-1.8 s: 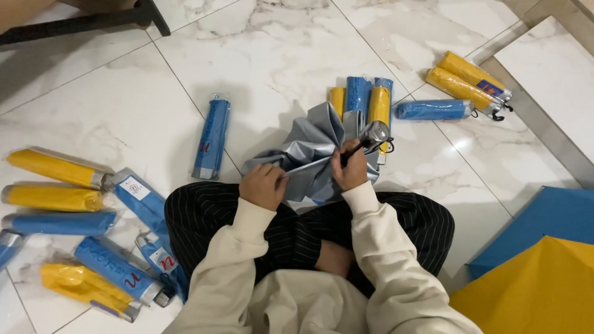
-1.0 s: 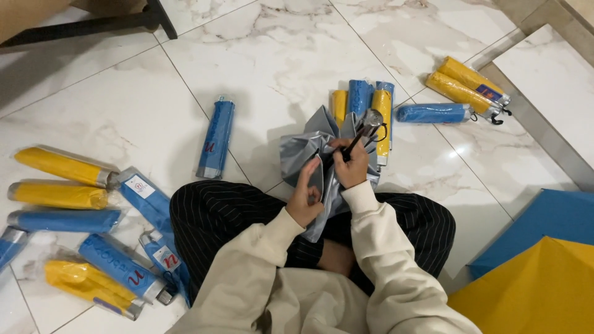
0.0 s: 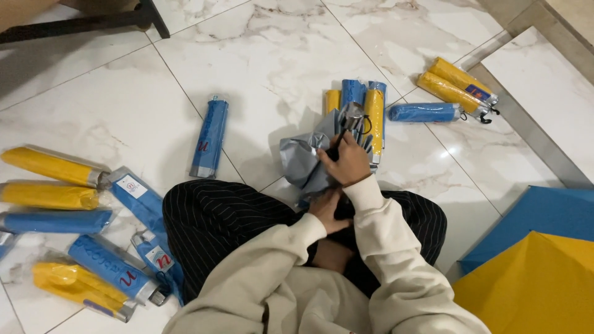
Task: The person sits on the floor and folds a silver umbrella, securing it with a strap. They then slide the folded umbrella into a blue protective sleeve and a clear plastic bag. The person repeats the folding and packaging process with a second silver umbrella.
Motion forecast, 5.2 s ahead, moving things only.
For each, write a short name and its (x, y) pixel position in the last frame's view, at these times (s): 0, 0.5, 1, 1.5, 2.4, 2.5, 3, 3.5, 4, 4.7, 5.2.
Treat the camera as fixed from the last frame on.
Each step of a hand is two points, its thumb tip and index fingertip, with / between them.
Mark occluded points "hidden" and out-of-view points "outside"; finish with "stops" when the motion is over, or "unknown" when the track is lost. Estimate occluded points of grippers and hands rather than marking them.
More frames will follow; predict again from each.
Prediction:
silver and blue folding umbrella: (325, 160) (322, 159) (325, 158) (327, 158) (323, 158) (323, 157) (331, 168) (335, 147) (335, 167) (335, 157) (338, 159)
left hand: (354, 221)/(343, 186) (318, 176)/(324, 162) (302, 180)/(299, 180) (292, 173)/(287, 157) (289, 182)/(287, 168) (297, 195)/(293, 188) (318, 187)/(320, 176) (314, 201)/(324, 149) (309, 180)/(312, 160) (327, 157)/(319, 139) (295, 195)/(304, 132)
right hand: (317, 152)/(334, 148) (333, 155)/(333, 156) (342, 151)/(342, 152) (339, 152)/(339, 154) (337, 153)/(337, 153) (333, 153)/(334, 150) (337, 154)/(344, 156) (377, 139)/(374, 148) (369, 146)/(370, 153) (369, 155)/(367, 160) (376, 147)/(371, 148)

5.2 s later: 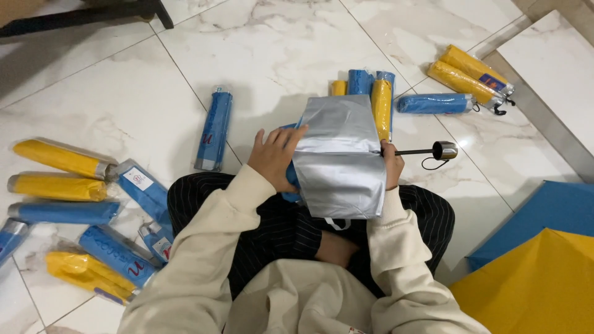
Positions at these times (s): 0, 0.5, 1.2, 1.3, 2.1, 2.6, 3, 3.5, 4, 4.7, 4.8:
silver and blue folding umbrella: (342, 155) (345, 155) (320, 138) (322, 137) (321, 155) (326, 163) (331, 159) (332, 174) (330, 181) (330, 168) (328, 167)
left hand: (297, 191)/(307, 127) (296, 171)/(308, 138) (261, 143)/(261, 134) (261, 143)/(264, 132) (270, 151)/(310, 112) (282, 161)/(311, 127) (281, 158)/(294, 145) (283, 193)/(328, 150) (311, 217)/(332, 169) (323, 199)/(339, 192) (323, 200)/(337, 195)
right hand: (382, 142)/(377, 143) (385, 142)/(383, 144) (396, 148)/(404, 121) (374, 152)/(375, 111) (363, 154)/(359, 142) (356, 162)/(356, 150) (356, 174)/(348, 152) (363, 173)/(360, 151) (359, 178)/(356, 160) (365, 176)/(360, 157) (365, 182)/(358, 160)

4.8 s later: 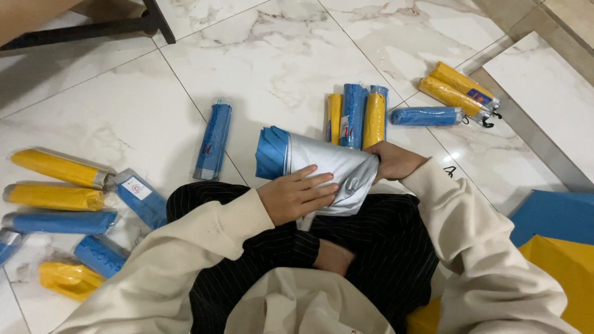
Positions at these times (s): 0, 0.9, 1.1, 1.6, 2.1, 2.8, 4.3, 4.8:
silver and blue folding umbrella: (327, 172) (323, 161) (322, 159) (315, 162) (322, 168) (323, 159) (334, 172) (335, 177)
left hand: (322, 203)/(336, 198) (355, 187)/(351, 192) (354, 185)/(350, 188) (355, 182)/(345, 192) (315, 166)/(328, 118) (302, 158)/(308, 156) (301, 174)/(305, 162) (321, 194)/(328, 163)
right hand: (362, 186)/(355, 166) (355, 187)/(352, 167) (355, 182)/(353, 162) (353, 178)/(348, 158) (357, 180)/(351, 160) (347, 192)/(355, 157) (361, 191)/(357, 180) (358, 197)/(358, 188)

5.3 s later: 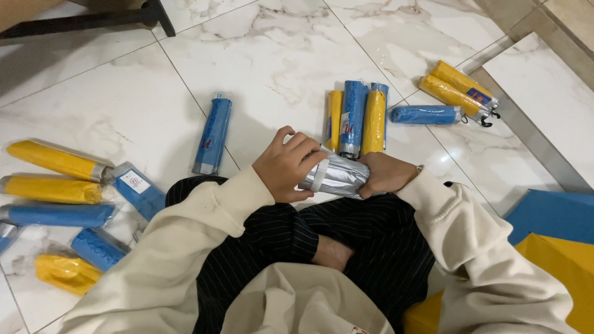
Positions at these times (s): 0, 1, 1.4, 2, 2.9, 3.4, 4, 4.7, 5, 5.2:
silver and blue folding umbrella: (336, 174) (334, 162) (334, 161) (337, 164) (335, 171) (334, 163) (335, 165) (332, 164) (331, 157) (334, 158)
left hand: (310, 188)/(324, 158) (307, 155)/(312, 148) (304, 155)/(311, 147) (307, 155)/(311, 149) (319, 160)/(315, 162) (319, 190)/(327, 136) (309, 154)/(310, 158) (302, 152)/(304, 156) (297, 154)/(297, 150) (297, 156)/(300, 152)
right hand: (358, 194)/(359, 186) (352, 162)/(346, 153) (350, 160)/(349, 155) (359, 152)/(361, 154) (340, 201)/(338, 149) (350, 154)/(347, 150) (351, 178)/(345, 155) (341, 176)/(338, 161) (351, 158)/(349, 156) (353, 163)/(351, 155)

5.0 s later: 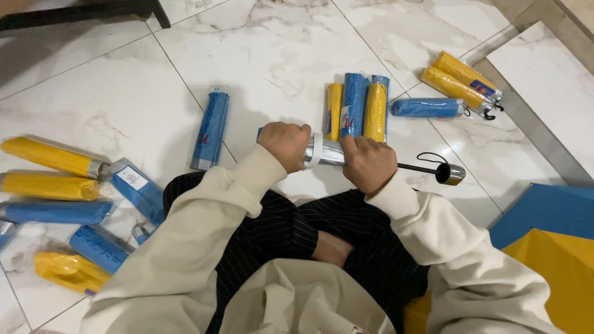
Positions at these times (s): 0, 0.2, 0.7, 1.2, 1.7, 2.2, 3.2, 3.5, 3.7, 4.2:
silver and blue folding umbrella: (331, 152) (334, 154) (336, 154) (340, 152) (349, 172) (365, 199) (377, 224) (378, 228) (377, 229) (333, 152)
left hand: (297, 149)/(297, 145) (297, 151)/(300, 147) (301, 146)/(307, 147) (306, 135)/(307, 141) (323, 147)/(320, 154) (332, 171)/(335, 169) (343, 185)/(341, 188) (349, 187)/(343, 191) (347, 186)/(343, 191) (296, 139)/(318, 119)
right hand: (352, 153)/(351, 151) (354, 159)/(352, 151) (349, 162)/(345, 131) (341, 170)/(330, 167) (339, 155)/(334, 153) (349, 166)/(377, 137) (359, 195)/(360, 194) (365, 202)/(363, 204) (374, 201)/(359, 210) (354, 171)/(346, 171)

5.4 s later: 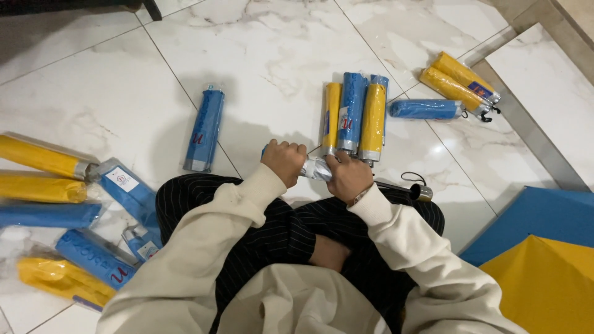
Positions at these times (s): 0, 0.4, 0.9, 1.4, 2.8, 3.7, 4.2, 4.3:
silver and blue folding umbrella: (320, 169) (319, 172) (315, 165) (309, 163) (302, 168) (314, 172) stops
blue umbrella sleeve in clear plastic: (204, 130) (204, 130) (204, 130) (204, 130) (209, 127) (271, 129) (269, 126) (268, 133)
left hand: (292, 167)/(297, 157) (295, 185)/(299, 168) (277, 178)/(276, 168) (274, 172)/(276, 158) (223, 156)/(197, 137) (297, 158)/(277, 143) (298, 154)/(281, 145) (294, 151)/(279, 147)
right hand: (333, 177)/(331, 164) (337, 169)/(325, 157) (357, 163)/(351, 154) (408, 121)/(382, 117) (297, 189)/(301, 171) (297, 177)/(300, 170) (290, 175)/(293, 173) (290, 176)/(295, 179)

